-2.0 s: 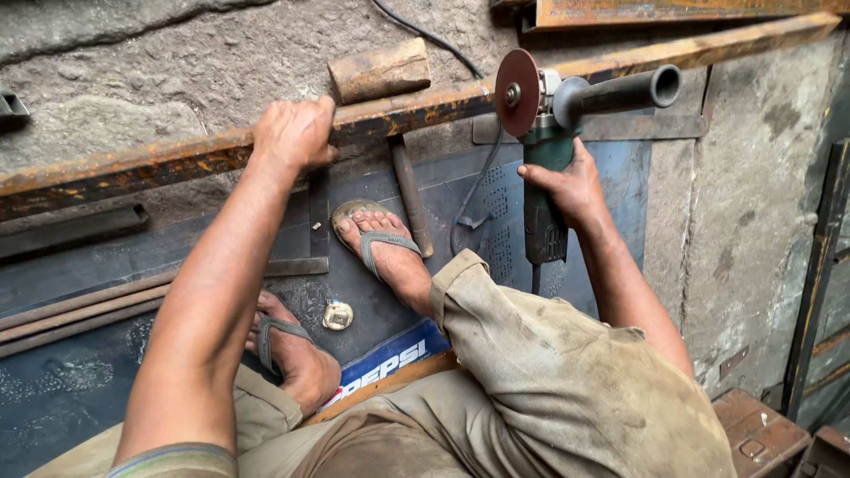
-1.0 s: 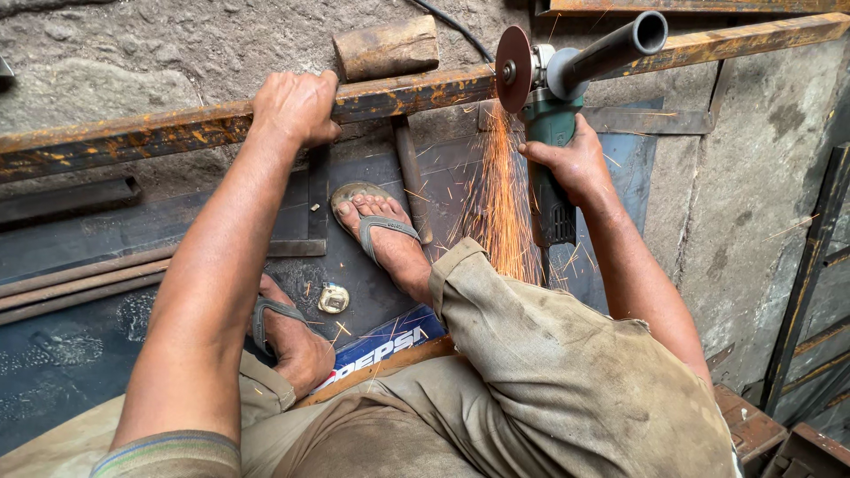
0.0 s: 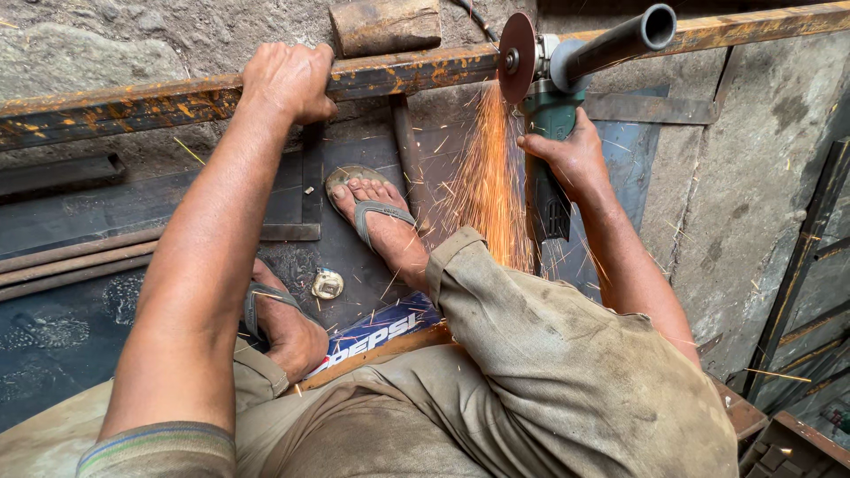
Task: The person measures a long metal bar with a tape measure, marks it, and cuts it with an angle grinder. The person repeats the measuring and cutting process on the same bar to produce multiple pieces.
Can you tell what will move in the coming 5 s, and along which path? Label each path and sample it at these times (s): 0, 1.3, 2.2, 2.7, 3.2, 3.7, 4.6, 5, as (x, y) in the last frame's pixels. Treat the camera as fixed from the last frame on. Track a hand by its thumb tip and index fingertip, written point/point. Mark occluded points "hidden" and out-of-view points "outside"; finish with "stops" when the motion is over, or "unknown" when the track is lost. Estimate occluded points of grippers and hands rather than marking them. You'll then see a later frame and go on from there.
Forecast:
green angle grinder: (550, 114) (546, 134) (560, 112) (558, 103) (558, 98) (554, 102) (552, 108) (552, 111)
right hand: (523, 141)/(547, 118) (521, 159)/(544, 133) (534, 137)/(555, 112) (532, 128)/(554, 102) (530, 124)/(553, 100) (528, 129)/(551, 105) (525, 135)/(548, 110) (524, 137)/(548, 114)

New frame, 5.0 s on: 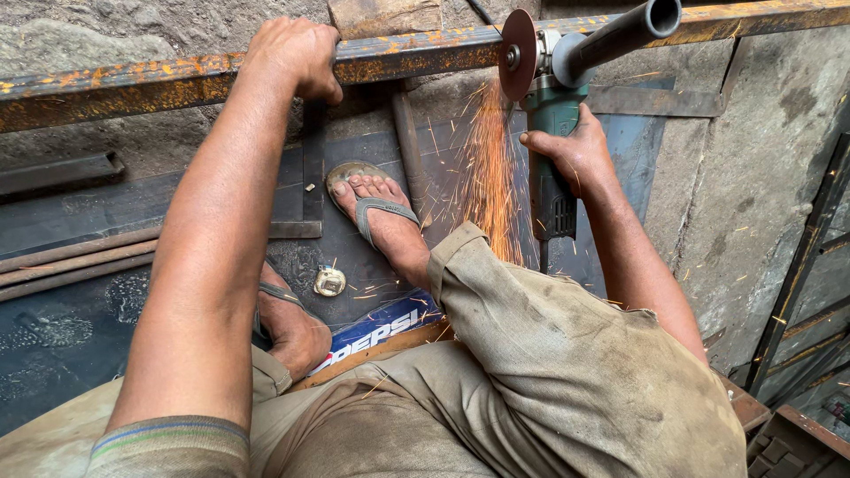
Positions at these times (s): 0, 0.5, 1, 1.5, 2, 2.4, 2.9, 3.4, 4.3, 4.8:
green angle grinder: (554, 110) (550, 132) (564, 149) (564, 143) (561, 145) (555, 141) (547, 133) (543, 136) (539, 129) (539, 121)
long rusty square metal bar: (379, 60) (381, 60) (378, 63) (386, 70) (388, 71) (391, 63) (389, 66) (385, 75) (377, 80) (377, 79)
left hand: (331, 103)/(322, 58) (333, 99)/(313, 46) (307, 72)/(306, 55) (316, 108)/(306, 72) (330, 103)/(312, 62) (334, 110)/(314, 74) (334, 113)/(320, 71) (330, 110)/(309, 73) (323, 111)/(305, 78) (322, 108)/(306, 74)
right hand: (526, 137)/(549, 114) (524, 158)/(548, 129) (536, 178)/(559, 149) (535, 167)/(560, 140) (533, 166)/(559, 136) (527, 163)/(553, 130) (520, 157)/(545, 127) (517, 159)/(544, 134) (511, 155)/(535, 128) (513, 150)/(535, 125)

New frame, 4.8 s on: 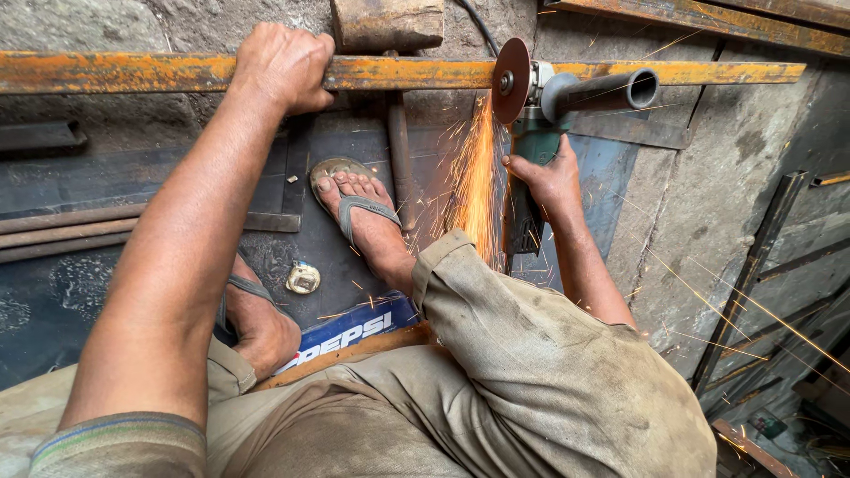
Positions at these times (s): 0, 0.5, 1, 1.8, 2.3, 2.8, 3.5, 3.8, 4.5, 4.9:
green angle grinder: (535, 135) (535, 135) (535, 132) (584, 174) (569, 176) (561, 178) (573, 204) (605, 231) stops
long rusty square metal bar: (379, 73) (378, 71) (375, 69) (252, 60) stops
short rusty square metal bar: hidden hidden hidden (697, 72) (697, 72) (697, 72) (697, 72) (697, 72) (697, 72) (720, 82)
left hand: (321, 94)/(308, 58) (321, 95)/(309, 57) (320, 93)/(307, 54) (456, 159)/(480, 133) (512, 252)/(518, 242) (511, 251)/(526, 242) (512, 263)/(531, 211) (280, 194)/(332, 156) (71, 212)/(78, 154) (3, 218)/outside
right hand: (508, 160)/(531, 138) (507, 159)/(531, 139) (507, 156)/(530, 135) (582, 182)/(576, 174) (580, 179)/(552, 176) (575, 184)/(550, 176) (560, 202)/(556, 206) (603, 221)/(599, 229) (596, 124)/(624, 92) (610, 64)/(610, 54)

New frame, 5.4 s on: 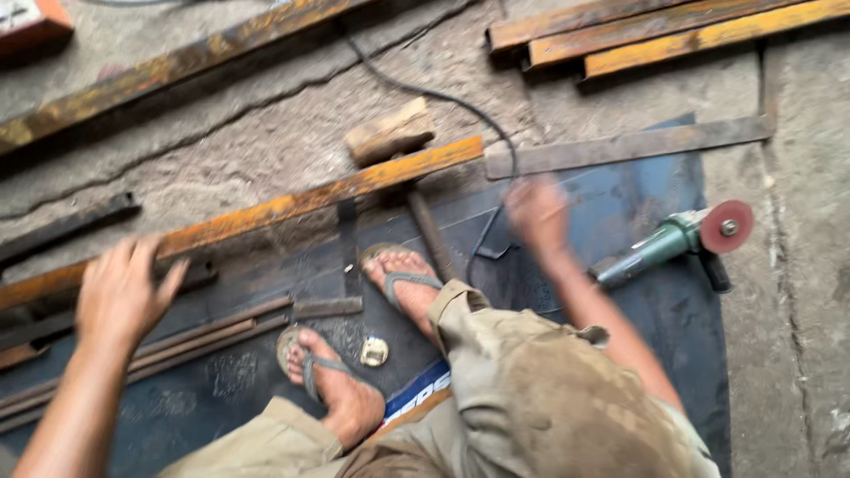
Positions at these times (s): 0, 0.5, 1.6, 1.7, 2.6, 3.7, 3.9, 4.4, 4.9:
long rusty square metal bar: (239, 223) (226, 222) (350, 175) (350, 177) (378, 173) (391, 163) stops
small tape measure: (375, 352) (375, 352) (375, 352) (375, 352) (375, 352) hidden hidden (383, 318) (416, 287)
small white chalk piece: (349, 267) (349, 267) (349, 267) (349, 267) (349, 267) (369, 263) (430, 243) hidden hidden
left hand: (185, 268)/(156, 234) (217, 246)/(181, 223) (297, 192)/(277, 199) (297, 191)/(277, 201) (389, 186)/(344, 176) (394, 345)/(395, 330) (403, 343)/(401, 334) (372, 301)/(383, 294) (437, 298)/(419, 264)
right hand: (519, 183)/(527, 191) (425, 245)/(444, 239) (426, 247)/(443, 238) (425, 246)/(443, 238) (423, 244)/(442, 239) (374, 270)/(370, 261) (435, 238)/(426, 234) (489, 277)/(480, 274) (445, 267)/(440, 267)

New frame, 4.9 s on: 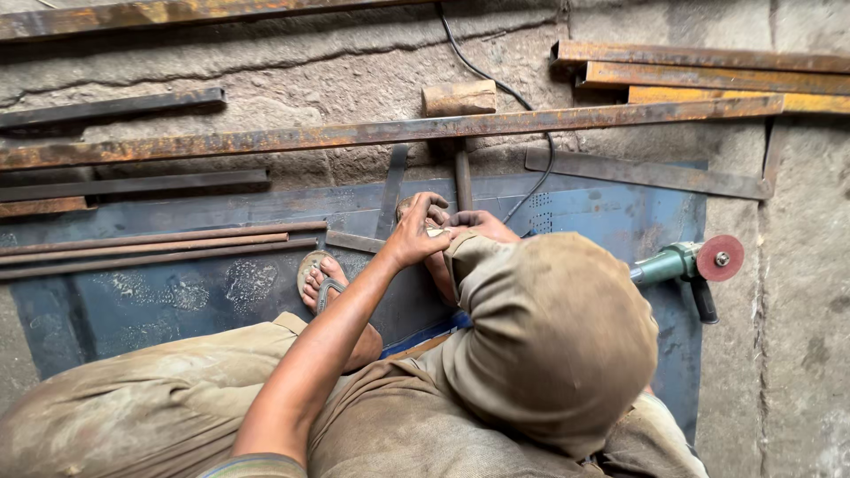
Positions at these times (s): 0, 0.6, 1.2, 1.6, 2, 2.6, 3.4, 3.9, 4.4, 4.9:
small tape measure: (433, 228) (398, 207) (414, 175) (398, 174) (376, 155) (373, 148) (378, 131) (376, 127) (372, 124) (370, 117)
small white chalk piece: hidden hidden hidden hidden hidden hidden (483, 144) (416, 122) (399, 122) (398, 121)
left hand: (452, 236)/(443, 203) (407, 220)/(405, 201) (427, 175)/(419, 171) (411, 179)/(402, 174) (391, 159)/(381, 153) (389, 149)/(377, 142) (385, 131)/(376, 128) (385, 129)/(378, 128) (376, 126)/(376, 131) (376, 118)/(376, 124)
right hand: (461, 221)/(456, 222) (540, 180)/(532, 182) (520, 163)/(511, 174) (541, 154)/(536, 169) (599, 130)/(592, 146) (587, 128)/(582, 142) (487, 148)/(485, 139) (417, 124)/(419, 117) (403, 123)/(403, 115) (402, 125)/(404, 117)

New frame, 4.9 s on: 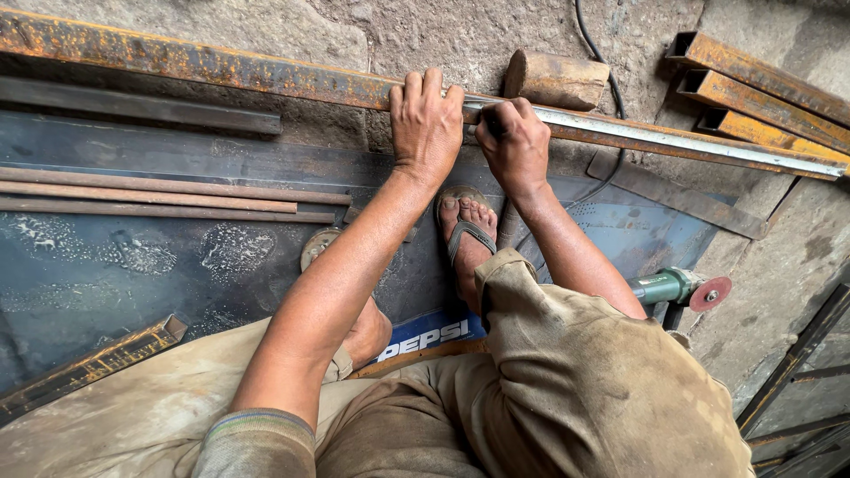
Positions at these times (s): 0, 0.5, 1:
small white chalk piece: (479, 117) (481, 163) (483, 202)
right hand: (481, 121)/(489, 114) (463, 181)/(473, 167) (484, 214)/(487, 204)

